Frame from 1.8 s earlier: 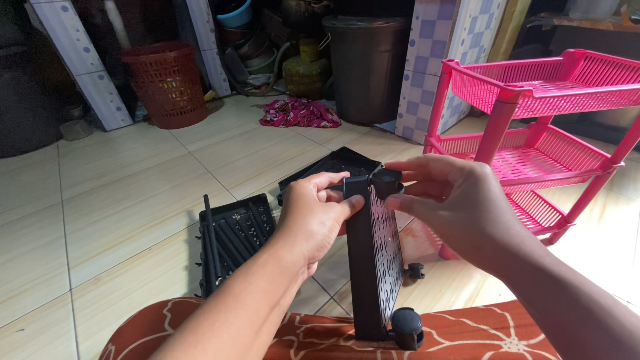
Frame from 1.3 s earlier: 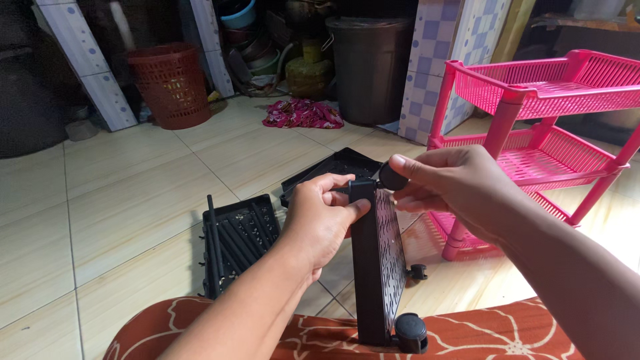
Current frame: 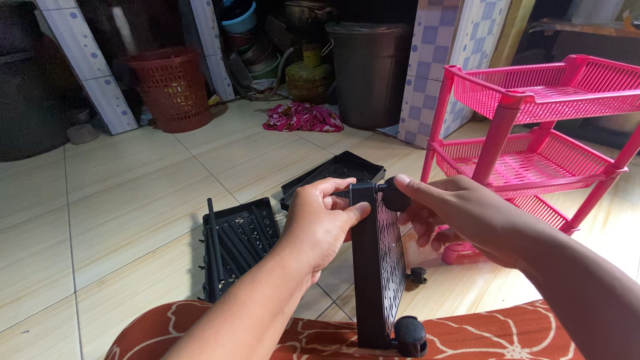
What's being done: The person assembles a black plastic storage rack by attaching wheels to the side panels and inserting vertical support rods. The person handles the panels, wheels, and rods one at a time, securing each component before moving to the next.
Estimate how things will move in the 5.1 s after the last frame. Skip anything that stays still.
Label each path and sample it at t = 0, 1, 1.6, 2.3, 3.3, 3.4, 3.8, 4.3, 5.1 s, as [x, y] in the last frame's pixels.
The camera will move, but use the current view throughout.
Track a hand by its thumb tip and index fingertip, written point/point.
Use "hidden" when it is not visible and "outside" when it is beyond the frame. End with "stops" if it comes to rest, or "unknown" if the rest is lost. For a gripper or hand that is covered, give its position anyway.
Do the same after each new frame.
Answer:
black caster wheel: [395, 194] [390, 191] [387, 185] [388, 193] [388, 181] [391, 180] [394, 183] [392, 194] [392, 180]
right hand: [398, 176]/[406, 226] [395, 206]/[382, 189] [392, 165]/[384, 175] [386, 187]/[393, 197] [395, 184]/[395, 180] [393, 171]/[394, 183] [395, 162]/[389, 170] [398, 189]/[415, 219] [395, 187]/[416, 181]

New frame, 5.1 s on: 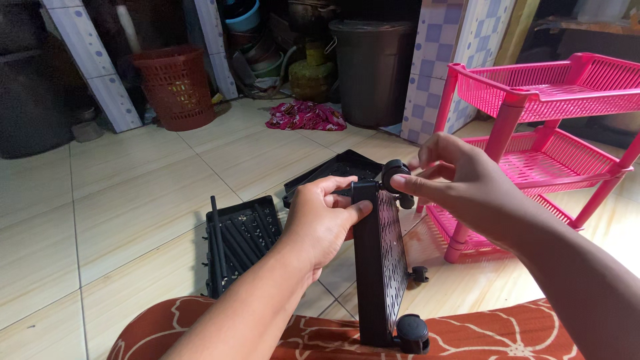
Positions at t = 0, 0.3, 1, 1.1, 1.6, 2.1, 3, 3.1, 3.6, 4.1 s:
black caster wheel: [395, 176] [395, 176] [399, 180] [399, 187] [399, 192] [394, 175] [405, 192] [404, 191] [402, 177] [405, 191]
right hand: [398, 183]/[419, 177] [391, 176]/[395, 165] [400, 200]/[393, 165] [398, 195]/[403, 186] [394, 181]/[400, 191] [400, 184]/[393, 172] [404, 172]/[406, 180] [409, 167]/[405, 171] [408, 171]/[409, 173] [410, 194]/[412, 166]

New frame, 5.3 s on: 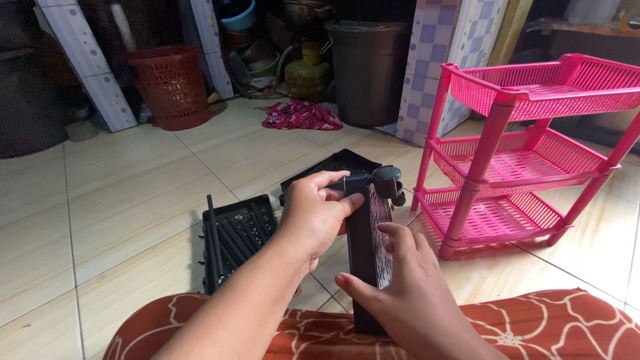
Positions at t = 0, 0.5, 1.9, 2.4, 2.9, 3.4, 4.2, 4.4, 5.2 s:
black perforated tray with wheels: [369, 250] [372, 257] [373, 256] [358, 232] [375, 209] [372, 220] [373, 269] [363, 271] [355, 262]
black caster wheel: [387, 182] [385, 185] [386, 171] [353, 154] [380, 125] [482, 240] hidden hidden [430, 303]
left hand: [360, 199]/[353, 176] [360, 201]/[350, 175] [360, 199]/[354, 174] [368, 236]/[343, 228] [383, 202]/[381, 207] [302, 256]/[292, 259] [299, 285]/[298, 287] [297, 280]/[297, 286] [252, 274]/[252, 278]
right hand: [338, 274]/[383, 229] [443, 184]/[422, 198] [398, 217]/[392, 226] [374, 289]/[372, 257] [377, 233]/[393, 213] [462, 188]/[452, 208] [452, 280]/[450, 287] [439, 285]/[440, 296] [423, 279]/[423, 274]

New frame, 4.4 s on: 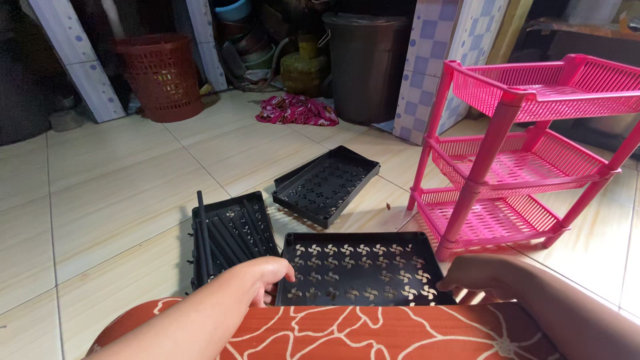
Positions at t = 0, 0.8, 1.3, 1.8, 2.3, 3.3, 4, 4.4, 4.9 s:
black perforated tray with wheels: [362, 272] [355, 263] [356, 262] [356, 262] [356, 262] [356, 263] [378, 259] [380, 259] [371, 259]
black support rod: hidden hidden hidden [249, 224] [332, 147] [404, 207] [327, 246] [318, 244] [297, 245]
left hand: [293, 279]/[293, 284] [246, 271]/[245, 276] [250, 274]/[251, 279] [256, 243]/[264, 246] [326, 225]/[332, 225] [274, 293]/[268, 301] [281, 285]/[285, 296] [288, 281]/[289, 294] [290, 281]/[293, 292]
right hand: [439, 286]/[439, 297] [423, 280]/[423, 274] [436, 264]/[431, 263] [419, 250]/[416, 250] [358, 174]/[351, 172] [397, 204]/[391, 215] [317, 253]/[322, 259] [307, 250]/[312, 258] [291, 258]/[298, 258]

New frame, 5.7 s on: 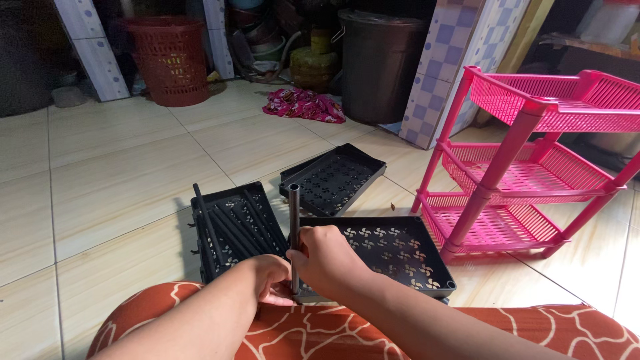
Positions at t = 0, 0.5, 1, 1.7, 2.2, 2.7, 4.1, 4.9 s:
black perforated tray with wheels: [373, 258] [376, 258] [371, 238] [384, 215] [380, 221] [383, 225] [379, 222] [363, 223]
black support rod: [295, 240] [299, 241] [365, 162] [504, 179] [552, 202] [575, 233] [546, 223] [518, 220]
left hand: [300, 281]/[298, 285] [297, 281]/[300, 288] [304, 205]/[301, 231] [371, 204]/[350, 205] [394, 222]/[359, 226] [402, 225]/[369, 228] [396, 219]/[364, 225] [378, 223]/[350, 227]
right hand: [290, 255]/[299, 254] [293, 267]/[303, 259] [355, 168]/[350, 172] [453, 166]/[450, 155] [421, 225]/[417, 207] [419, 231]/[408, 216] [429, 228]/[420, 219] [423, 236]/[418, 208]

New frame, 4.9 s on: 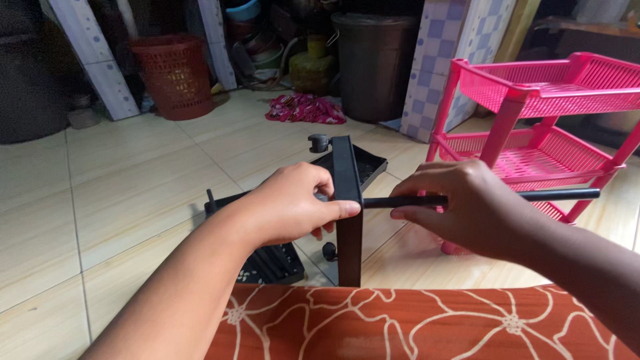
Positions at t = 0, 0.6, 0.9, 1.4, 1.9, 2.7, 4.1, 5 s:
black support rod: [480, 198] [476, 201] [477, 202] [436, 212] [479, 210] [476, 207] [447, 210] [441, 209]
right hand: [398, 219]/[394, 194] [394, 222]/[399, 198] [390, 221]/[397, 203] [388, 226]/[387, 223] [393, 224]/[401, 209] [401, 221]/[398, 209] [398, 220]/[392, 216] [393, 221]/[405, 216]

